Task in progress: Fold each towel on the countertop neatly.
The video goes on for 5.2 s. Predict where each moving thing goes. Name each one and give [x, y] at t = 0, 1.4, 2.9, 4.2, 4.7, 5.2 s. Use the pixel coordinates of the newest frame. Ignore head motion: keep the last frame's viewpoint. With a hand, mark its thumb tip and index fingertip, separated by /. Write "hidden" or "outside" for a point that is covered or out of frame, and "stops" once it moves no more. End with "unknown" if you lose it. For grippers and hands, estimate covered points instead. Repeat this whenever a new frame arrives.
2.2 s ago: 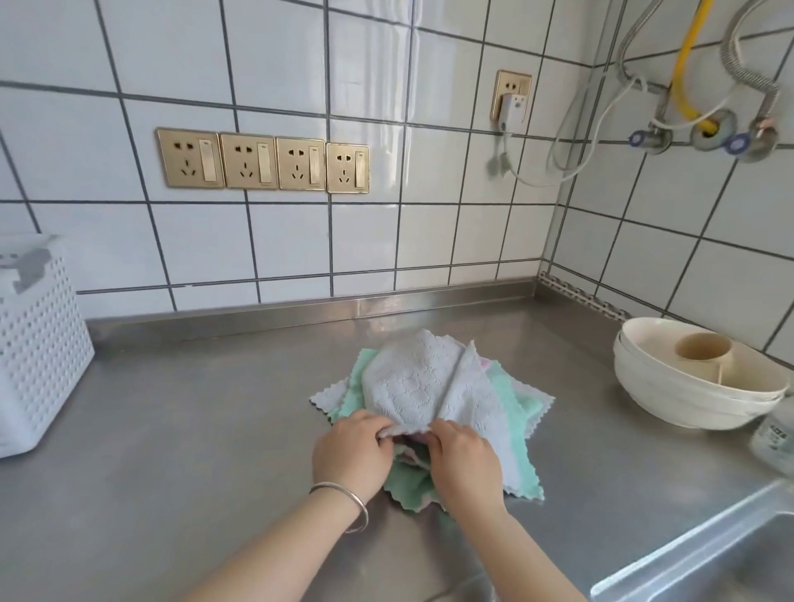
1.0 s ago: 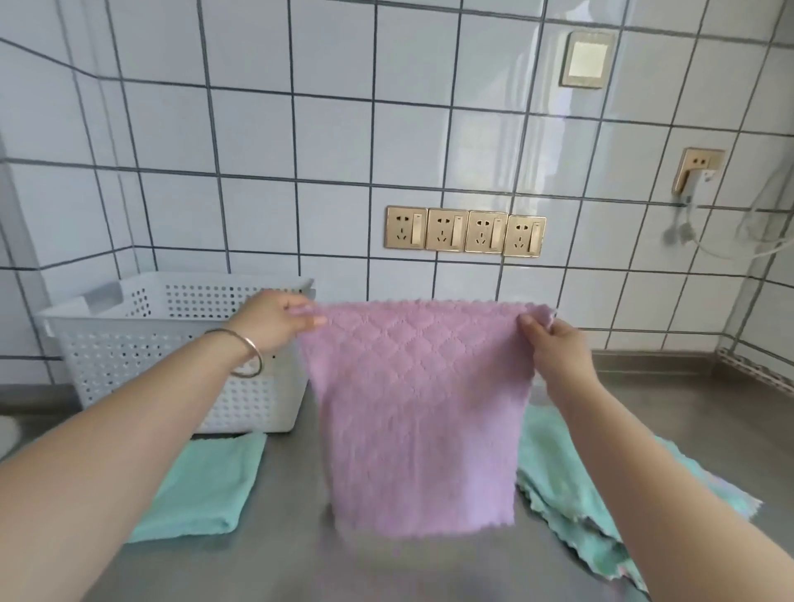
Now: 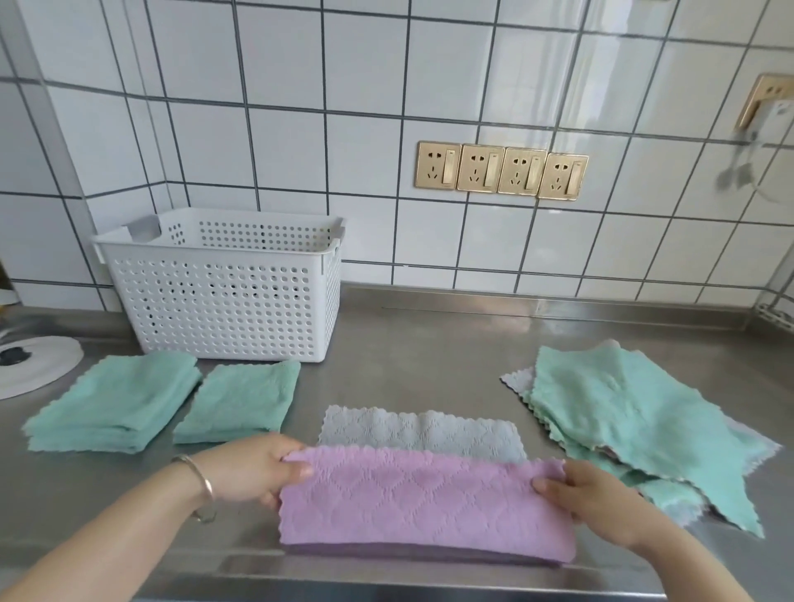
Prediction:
purple and grey towel: [424, 487] [425, 455] [373, 453] [340, 405] [256, 385] [252, 393]
left hand: [314, 468]/[291, 484] [425, 462]/[420, 416] [336, 426]/[319, 443] [297, 386]/[282, 390] [213, 362]/[195, 352] [207, 368]/[212, 348]
right hand: [536, 487]/[561, 505] [512, 456]/[530, 470] [416, 519]/[385, 467] [366, 384]/[382, 402] [278, 376]/[280, 387] [285, 390]/[293, 397]

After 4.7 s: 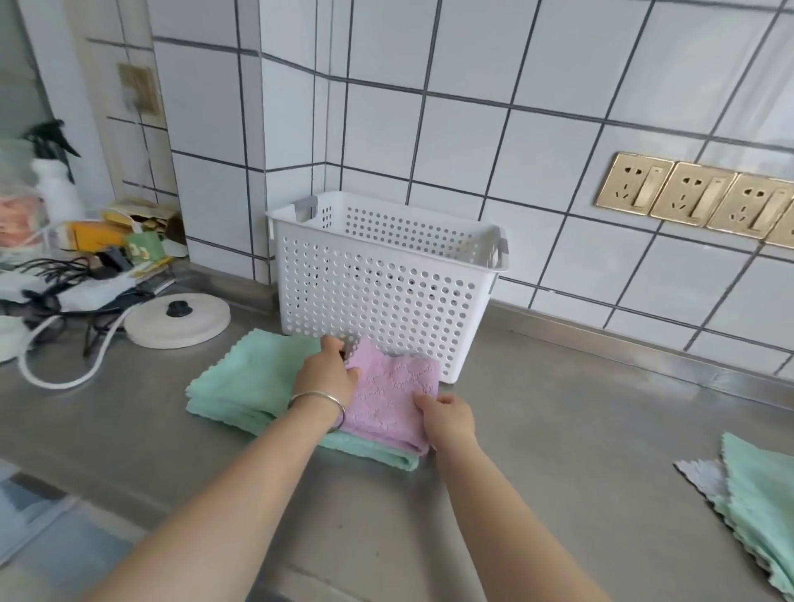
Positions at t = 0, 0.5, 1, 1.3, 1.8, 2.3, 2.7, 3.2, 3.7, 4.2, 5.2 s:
pink and green towel: [763, 496] [763, 496] [763, 496] outside outside outside [634, 459] [600, 397] [573, 578] [562, 530] [558, 521]
left hand: [353, 364]/[336, 348] [348, 370]/[353, 348] [718, 496]/[705, 480] outside [792, 543]/[792, 535] outside [615, 278]/[582, 303] [528, 339]/[527, 363] [463, 559]/[448, 571] [477, 437]/[460, 436] [630, 558]/[620, 508]
right hand: [416, 397]/[419, 411] [425, 416]/[430, 426] outside outside outside outside outside outside outside [716, 540]/[762, 582] [725, 581]/outside

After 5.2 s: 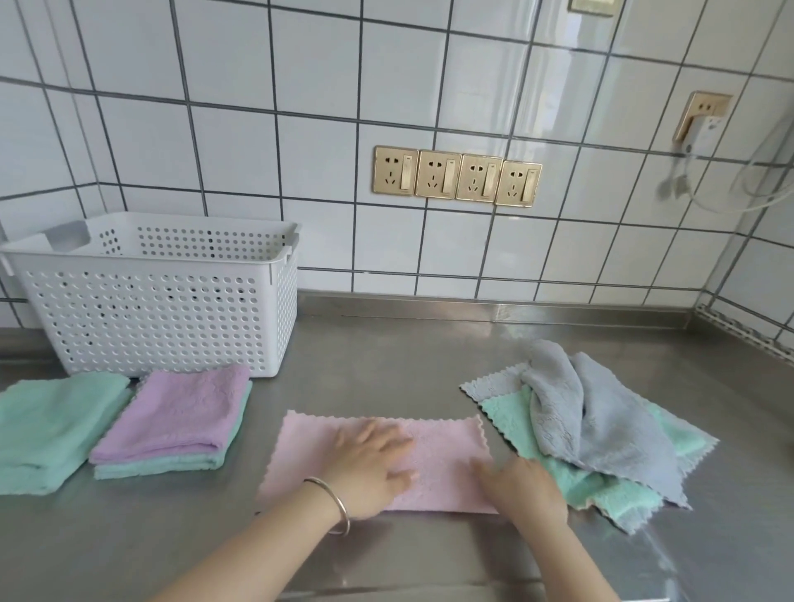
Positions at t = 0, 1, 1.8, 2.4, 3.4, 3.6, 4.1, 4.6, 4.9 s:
pink and green towel: [385, 463] [333, 452] [334, 461] [102, 366] [33, 406] stops
purple and grey towel: [598, 418] [598, 418] [598, 418] [598, 418] [598, 418] [598, 418] [598, 418] [616, 377] [611, 348]
left hand: [412, 467]/[411, 432] [313, 423]/[306, 434] [301, 441]/[267, 443] [50, 339]/[23, 374] outside [164, 353]/[172, 349] [504, 448]/[505, 445] [562, 406]/[557, 402] [504, 313]/[520, 304]
right hand: [480, 457]/[506, 472] [379, 486]/[350, 430] [376, 448]/[382, 474] [147, 359]/[155, 377] [87, 379]/[107, 369] [245, 407]/[252, 391] [582, 486]/[576, 467] [631, 412]/[618, 416] [653, 339]/[639, 329]

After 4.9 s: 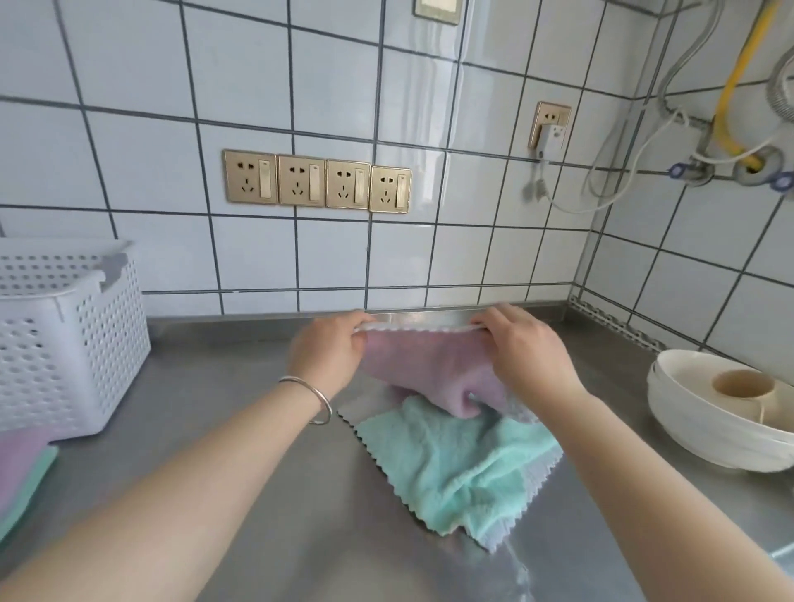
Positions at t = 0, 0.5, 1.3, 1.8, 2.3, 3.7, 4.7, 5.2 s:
purple and grey towel: [437, 364] [286, 393] [239, 517] [249, 565] [257, 514] [230, 523] [181, 519] [185, 520]
left hand: [354, 329]/[373, 318] [152, 262]/[141, 296] outside outside [100, 486]/[89, 503] [271, 470]/[277, 481] [92, 504]/[83, 523] [103, 506]/[64, 520]
right hand: [496, 343]/[485, 334] [368, 281]/[373, 294] [331, 589]/[308, 601] [349, 540]/[369, 551] [332, 455]/[339, 475] [313, 484]/[309, 501] [199, 579]/[193, 565] [198, 553]/[194, 503]

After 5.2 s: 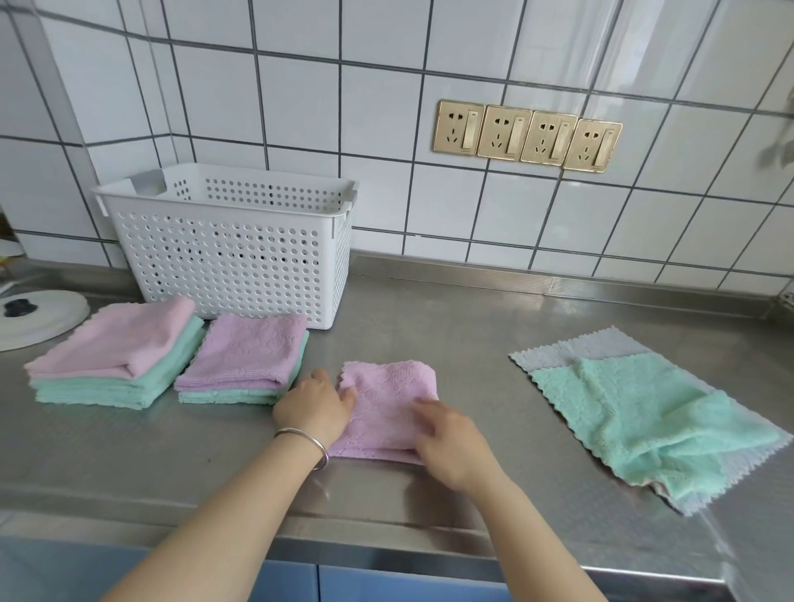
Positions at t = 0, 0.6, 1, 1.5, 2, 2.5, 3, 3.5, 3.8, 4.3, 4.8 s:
purple and grey towel: [385, 410] [383, 395] [269, 309] [254, 345] stops
pink and green towel: [651, 418] [651, 418] [651, 418] [651, 418] [651, 418] [651, 418] [640, 410] [632, 289] [504, 330] [447, 336] [445, 470]
left hand: [350, 380]/[321, 382] [347, 379]/[331, 384] [228, 285]/[215, 284] [224, 327]/[208, 324] [275, 311]/[273, 287] [563, 429]/[567, 405] [586, 392]/[598, 390] [615, 179]/[598, 197] [458, 173]/[465, 188] [352, 298]/[347, 324] [336, 478]/[293, 488]
right hand: [424, 431]/[413, 395] [415, 396]/[423, 412] [285, 322]/[291, 331] [286, 363]/[280, 375] [331, 334]/[343, 343] [618, 509]/[627, 484] [740, 460]/[727, 440] outside [688, 217]/[672, 227] [589, 347]/[588, 369] [585, 506]/[602, 529]

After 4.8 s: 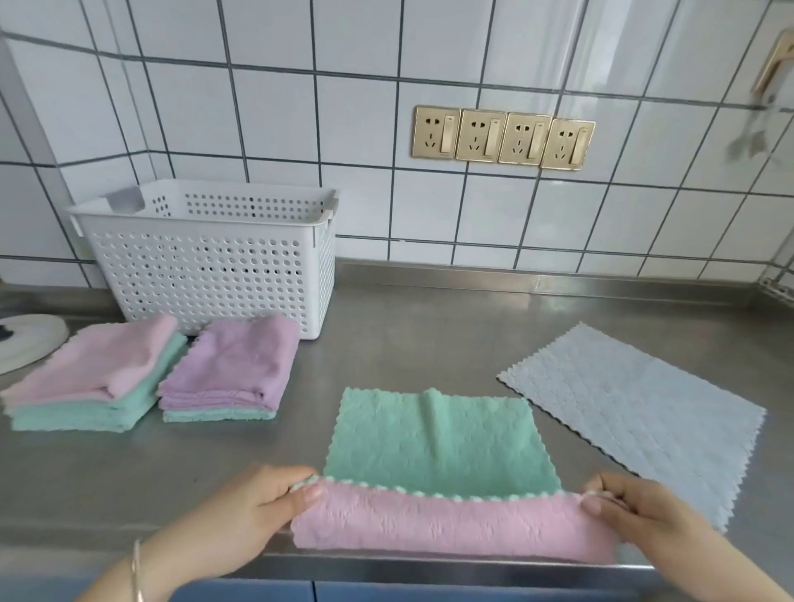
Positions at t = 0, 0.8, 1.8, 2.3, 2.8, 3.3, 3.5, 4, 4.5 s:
pink and green towel: [440, 474] [443, 433] [438, 434] [413, 421] [381, 428] [383, 432] [384, 433] [360, 392] [115, 312]
left hand: [323, 489]/[282, 502] [347, 376]/[342, 403] [480, 455]/[469, 407] [412, 374]/[402, 395] [345, 396]/[348, 392] [345, 404]/[334, 393] [363, 412]/[318, 406] [338, 374]/[316, 379] [69, 287]/[46, 283]
right hand: [577, 501]/[595, 524] [520, 394]/[514, 400] [531, 455]/[545, 473] [442, 457]/[432, 415] [437, 475]/[399, 429] [421, 477]/[397, 445] [434, 419]/[438, 413] [407, 386]/[415, 401] [148, 301]/[164, 307]

